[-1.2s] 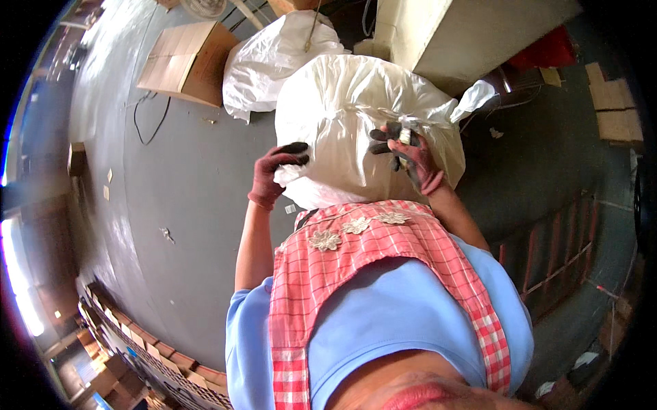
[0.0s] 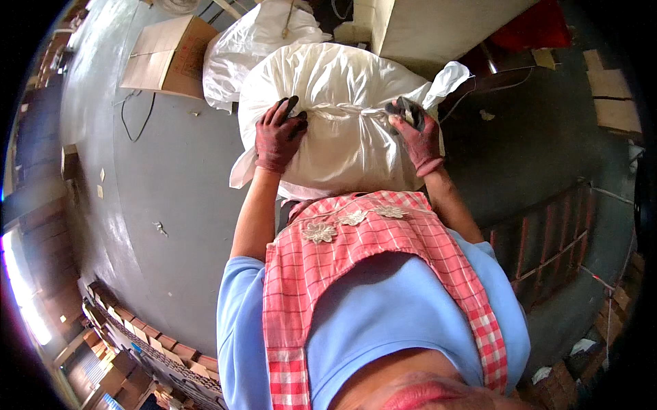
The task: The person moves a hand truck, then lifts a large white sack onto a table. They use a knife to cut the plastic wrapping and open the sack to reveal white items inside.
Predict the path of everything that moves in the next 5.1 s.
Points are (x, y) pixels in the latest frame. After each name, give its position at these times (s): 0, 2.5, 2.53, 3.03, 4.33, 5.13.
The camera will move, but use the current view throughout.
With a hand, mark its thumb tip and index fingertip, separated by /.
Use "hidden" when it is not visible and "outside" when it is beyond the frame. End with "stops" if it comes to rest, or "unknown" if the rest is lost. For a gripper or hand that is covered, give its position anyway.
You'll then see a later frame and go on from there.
large full white sack: (337, 118) (350, 114) (350, 114) (353, 111) (348, 116) (346, 112)
small knife with wrapped handle: (406, 114) (378, 134) (376, 134) (364, 123) (370, 128) (387, 99)
left hand: (304, 128)/(303, 120) (350, 131)/(355, 134) (351, 130)/(355, 134) (353, 129)/(356, 134) (335, 128)/(340, 113) (329, 131)/(335, 117)
right hand: (392, 118)/(395, 103) (378, 139)/(374, 136) (377, 140)/(372, 138) (364, 133)/(367, 139) (371, 128)/(368, 137) (399, 105)/(382, 107)

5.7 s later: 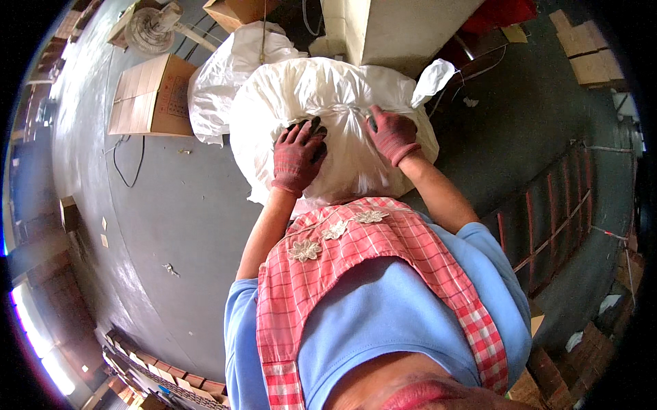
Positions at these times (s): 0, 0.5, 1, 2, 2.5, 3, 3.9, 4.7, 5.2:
large full white sack: (331, 126) (327, 126) (324, 127) (323, 128) (321, 127) (321, 128) (317, 125) (329, 127) (327, 125)
small knife with wrapped handle: (371, 119) (358, 106) (390, 92) (359, 107) (356, 113) (353, 113) (397, 68) (361, 111) (360, 116)
right hand: (372, 114)/(381, 111) (352, 115)/(360, 104) (380, 101)/(388, 92) (360, 105)/(366, 102) (358, 114)/(364, 113) (357, 115)/(359, 117) (408, 77)/(401, 83) (363, 114)/(369, 116) (363, 118)/(369, 122)

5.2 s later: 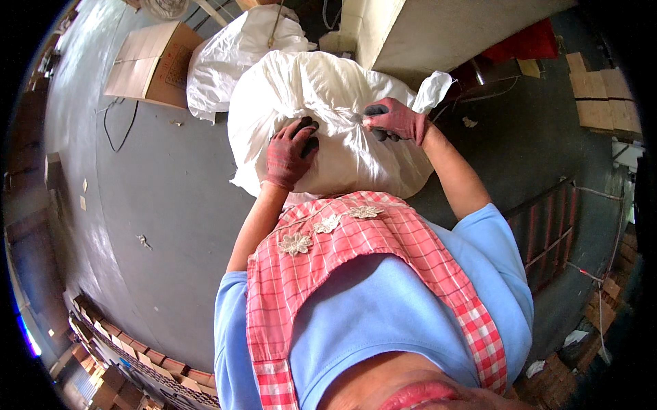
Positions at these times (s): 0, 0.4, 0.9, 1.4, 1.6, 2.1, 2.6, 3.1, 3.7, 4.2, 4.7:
large full white sack: (327, 123) (326, 123) (330, 124) (320, 124) (317, 124) (315, 123) (317, 125) (314, 124) (311, 125) (310, 125) (298, 129)
small knife with wrapped handle: (362, 120) (363, 126) (377, 122) (336, 103) (325, 109) (323, 107) (318, 113) (317, 114) (309, 100) (306, 101) (298, 94)
left hand: (314, 144)/(313, 129) (313, 143)/(312, 129) (319, 116)/(321, 94) (276, 147)/(279, 136) (257, 144)/(266, 137) (271, 127)/(265, 117) (275, 120)/(277, 114) (274, 125)/(277, 116) (277, 128)/(279, 118) (279, 128)/(280, 119) (295, 115)/(291, 100)
right hand: (365, 123)/(370, 127) (367, 133)/(371, 126) (379, 127)/(380, 131) (339, 110)/(346, 107) (328, 116)/(336, 112) (324, 111)/(334, 112) (320, 118)/(328, 115) (315, 120)/(324, 115) (302, 114)/(312, 106) (307, 111)/(315, 106) (301, 104)/(309, 108)

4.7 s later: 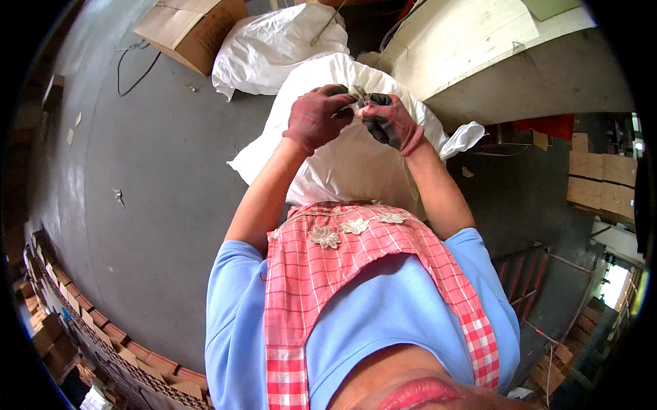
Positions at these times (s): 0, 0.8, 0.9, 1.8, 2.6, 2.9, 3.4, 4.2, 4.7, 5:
large full white sack: (349, 131) (360, 135) (357, 135) (362, 130) (353, 135) (351, 136) (350, 130) (340, 146) (338, 142) (336, 141)
small knife with wrapped handle: (363, 98) (352, 106) (351, 106) hidden (358, 124) (375, 132) (393, 94) (348, 123) (345, 133) (344, 127)
left hand: (350, 117)/(351, 102) (323, 140)/(329, 139) (321, 142)/(327, 142) (322, 140)/(320, 144) (323, 157)/(312, 145) (319, 170)/(318, 157) (342, 156)/(339, 143) (319, 188)/(317, 183) stops
right hand: (363, 109)/(368, 116) (351, 112)/(347, 119) (351, 115)/(348, 118) (324, 156)/(330, 154) (352, 135)/(359, 129) (363, 141)/(368, 134) (381, 103)/(384, 105) (353, 125)/(358, 130) (350, 133)/(358, 137) (347, 130)/(352, 134)

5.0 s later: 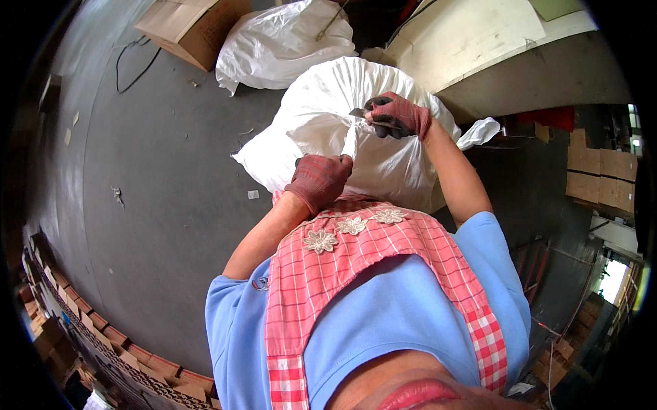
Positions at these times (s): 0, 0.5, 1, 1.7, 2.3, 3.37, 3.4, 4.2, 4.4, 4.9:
large full white sack: (356, 129) (359, 130) (358, 130) (359, 131) (359, 123) (377, 127) (378, 128) (395, 135) (393, 136) (394, 130)
small knife with wrapped handle: (364, 115) (364, 122) (358, 106) (376, 118) (367, 73) (413, 151) (416, 150) (408, 124) (407, 127) (381, 114)
left hand: (343, 172)/(339, 168) (346, 172)/(339, 166) (346, 171)/(338, 166) (329, 148)/(331, 131) (354, 106)/(355, 84) (362, 156)/(359, 157) (356, 155)/(352, 156) (373, 129)/(379, 135) (349, 134)/(355, 137) (336, 137)/(348, 137)
right hand: (368, 117)/(371, 122) (368, 123)/(373, 128) (358, 121)/(361, 113) (371, 133)/(377, 133) (360, 84)/(365, 86) (400, 163)/(403, 145) (405, 160)/(407, 144) (399, 129)/(398, 127) (399, 134)/(398, 130) (374, 128)/(376, 110)

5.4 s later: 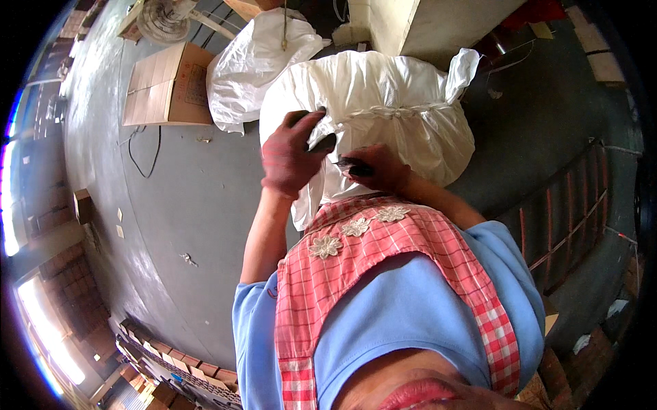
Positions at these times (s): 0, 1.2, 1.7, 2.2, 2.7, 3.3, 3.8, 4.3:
large full white sack: (364, 123) (357, 124) (352, 125) (352, 124) (351, 127) (359, 127) (371, 128) (381, 124)
small knife with wrapped handle: (347, 164) (337, 121) (376, 100) (355, 110) (382, 122) (377, 152) (377, 110) (350, 115)
left hand: (327, 139)/(321, 118) (344, 159)/(345, 156) (338, 138)/(337, 132) (326, 136)/(322, 130) (330, 134)/(326, 125) (357, 161)/(372, 147) (339, 131)/(347, 140) (356, 139)/(357, 153)
right hand: (350, 173)/(344, 160) (341, 135)/(354, 125) (383, 96)/(370, 109) (351, 127)/(352, 112) (387, 128)/(388, 135) (371, 174)/(371, 166) (377, 128)/(367, 118) (344, 125)/(347, 117)

